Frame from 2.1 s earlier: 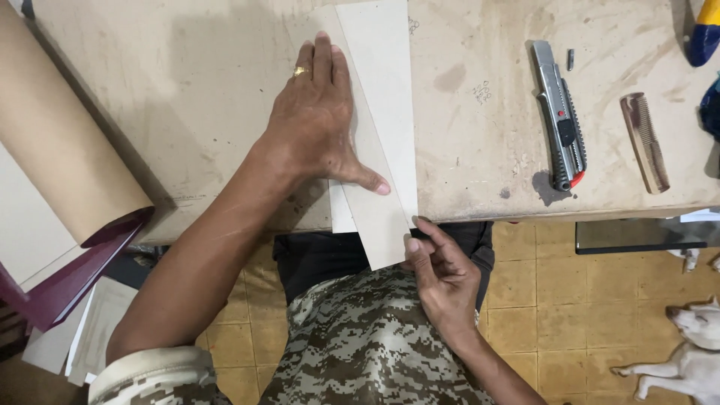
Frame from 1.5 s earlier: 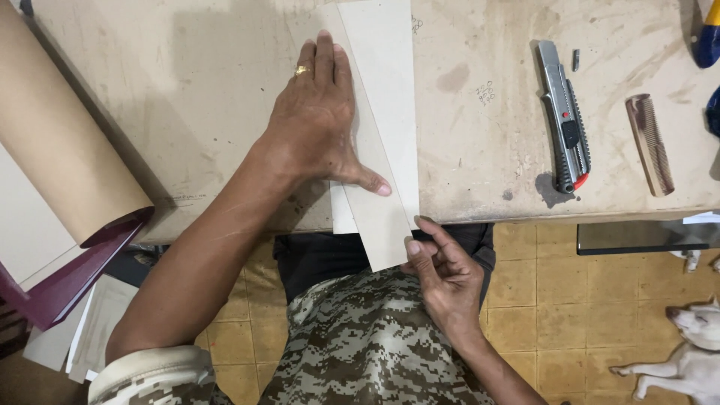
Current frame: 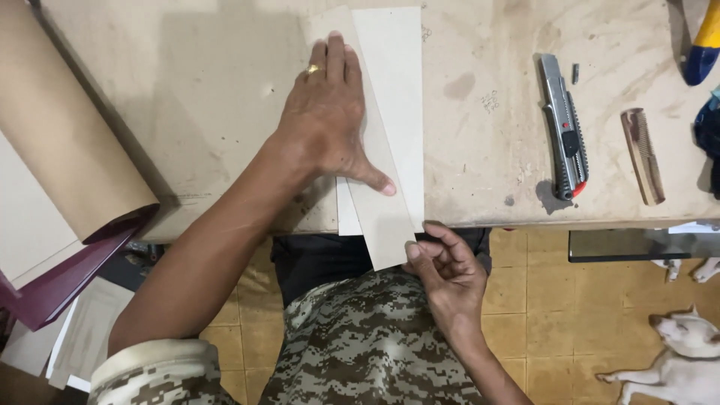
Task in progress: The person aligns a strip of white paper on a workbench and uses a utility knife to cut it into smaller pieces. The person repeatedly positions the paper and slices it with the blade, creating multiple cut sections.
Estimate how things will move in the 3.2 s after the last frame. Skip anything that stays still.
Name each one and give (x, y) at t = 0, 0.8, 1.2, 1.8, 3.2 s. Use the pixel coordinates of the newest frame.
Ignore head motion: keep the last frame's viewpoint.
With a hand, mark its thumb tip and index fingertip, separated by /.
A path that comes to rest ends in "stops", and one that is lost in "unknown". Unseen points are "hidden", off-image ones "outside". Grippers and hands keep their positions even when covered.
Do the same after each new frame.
grey cardboard strip: (370, 146) (372, 142) (367, 132) (365, 121) (368, 118)
white paper sheet: (399, 118) (401, 114) (396, 102) (394, 94) (399, 95)
left hand: (391, 200)/(353, 49) (390, 199)/(351, 48) (385, 182)/(346, 29) stops
right hand: (415, 252)/(424, 228) (426, 237)/(426, 230) (423, 223)/(425, 214) (361, 252)/(398, 222) (365, 250)/(399, 226)

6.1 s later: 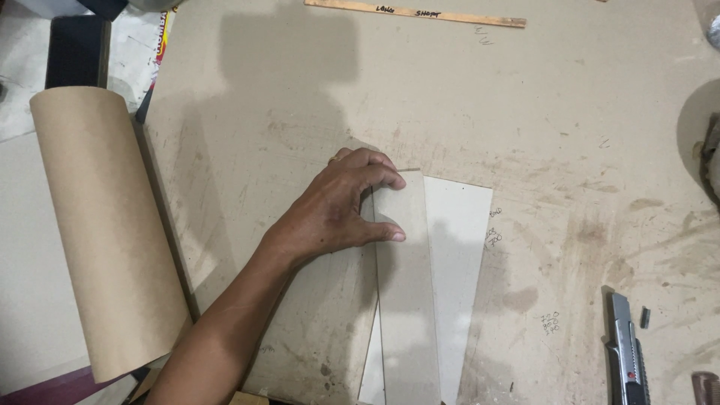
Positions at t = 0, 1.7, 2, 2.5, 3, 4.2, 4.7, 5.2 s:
utility knife: (626, 366) (626, 366) (626, 366) (626, 366) (626, 366) hidden hidden (605, 326)
grey cardboard strip: (407, 309) (403, 320) (407, 295) (411, 300) (411, 305) (410, 308) (422, 306) (420, 308)
white paper sheet: (453, 292) (448, 300) (452, 286) (455, 293) (449, 294) (450, 282) (457, 271) (453, 272)
left hand: (396, 241)/(400, 193) (412, 306)/(414, 210) (420, 328)/(423, 201) (420, 362)/(412, 248) (417, 386)/(413, 236) (418, 380)/(407, 235) (393, 350)/(416, 228) (409, 391)/(415, 226)

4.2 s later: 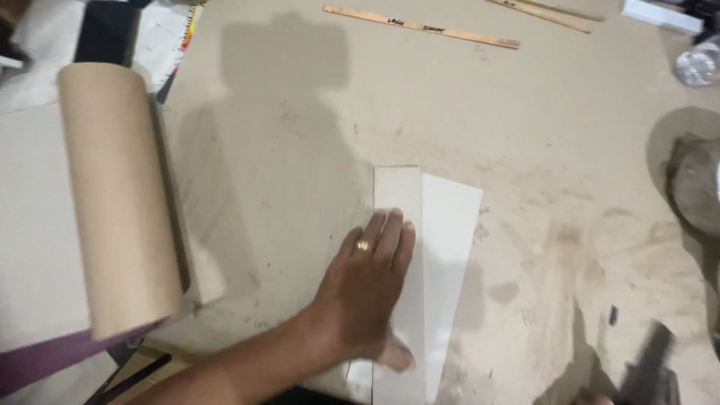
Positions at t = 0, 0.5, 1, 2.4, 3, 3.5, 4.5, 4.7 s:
utility knife: hidden hidden (584, 323) outside outside stops
left hand: (408, 370)/(407, 227) (384, 341)/(416, 222) (398, 380)/(415, 219) (407, 371)/(413, 224) (421, 369)/(413, 225) (419, 366)/(413, 226) (411, 381)/(414, 224) (401, 380)/(412, 223)

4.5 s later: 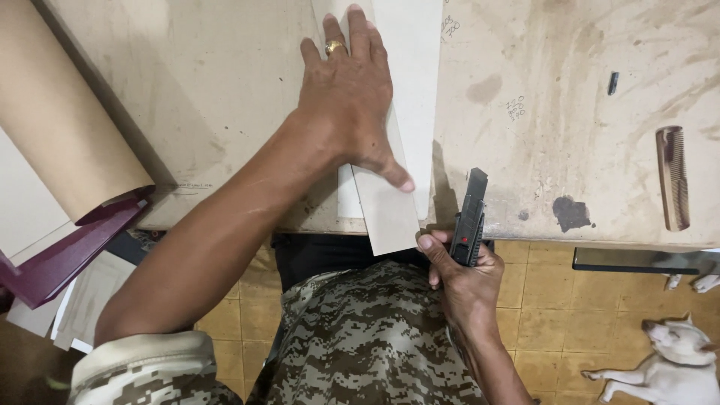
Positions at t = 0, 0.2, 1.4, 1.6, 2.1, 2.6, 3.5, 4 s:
utility knife: (469, 222) (470, 222) (469, 176) (459, 170) (451, 169) (443, 176) (499, 185) (464, 252)
right hand: (425, 241)/(434, 241) (423, 239)/(434, 241) (427, 214)/(442, 217) (420, 208)/(440, 214) (420, 208)/(432, 211) (419, 208)/(428, 217) (457, 216)/(464, 214) (467, 277)/(470, 238)

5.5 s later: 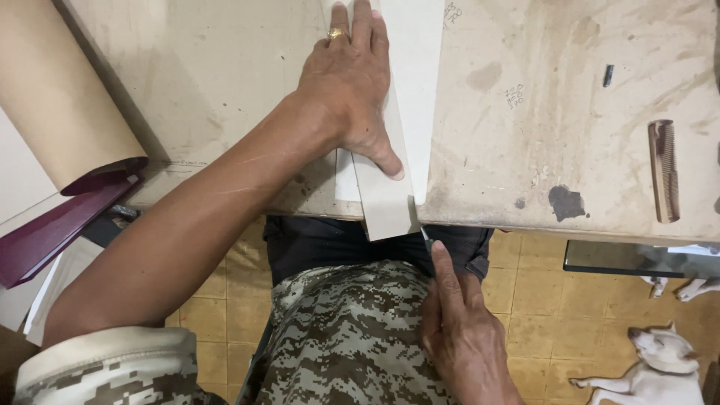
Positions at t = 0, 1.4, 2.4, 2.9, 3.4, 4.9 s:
utility knife: (431, 250) (500, 119) outside outside outside (428, 240)
grey cardboard strip: (384, 108) (386, 114) (376, 104) (375, 108) (372, 106) (373, 93)
white paper sheet: (414, 84) (426, 81) outside outside outside (414, 63)
left hand: (398, 184)/(377, 14) (407, 197)/(384, 32) (399, 180)/(388, 36) (395, 181)/(395, 38) (391, 181)/(392, 31) (393, 182)/(384, 25)
right hand: (429, 296)/(439, 246) (493, 136)/(518, 113) (393, 30)/outside (390, 25)/outside (387, 17)/outside (426, 284)/(441, 224)

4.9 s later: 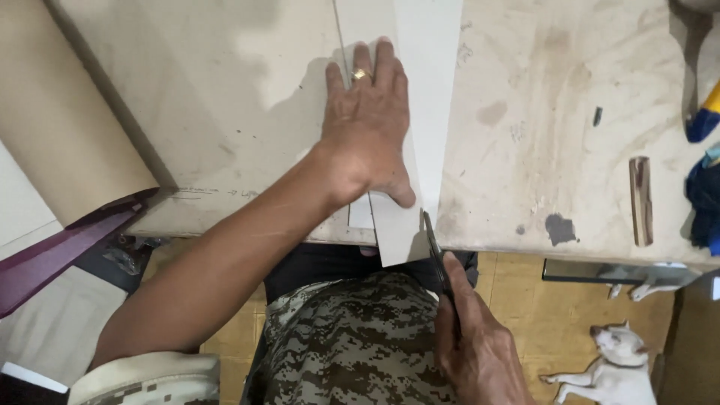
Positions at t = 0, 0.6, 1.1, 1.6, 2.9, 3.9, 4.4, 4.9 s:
utility knife: (440, 268) (441, 280) (467, 187) (410, 43) (411, 62) (435, 255) (447, 282) (440, 119)
grey cardboard strip: (388, 126) (389, 129) (388, 132) (385, 140) (386, 139) (385, 132) (386, 132) (390, 148)
white paper sheet: (429, 101) (429, 109) (429, 103) (441, 24) (434, 33) (427, 112) (428, 110) (423, 102)
right hand: (439, 310)/(452, 252) (441, 322)/(452, 266) (464, 221)/(480, 177) (412, 82)/(418, 28) (422, 96)/(425, 51) (436, 298)/(443, 243) (448, 328)/(459, 268) (439, 159)/(452, 101)

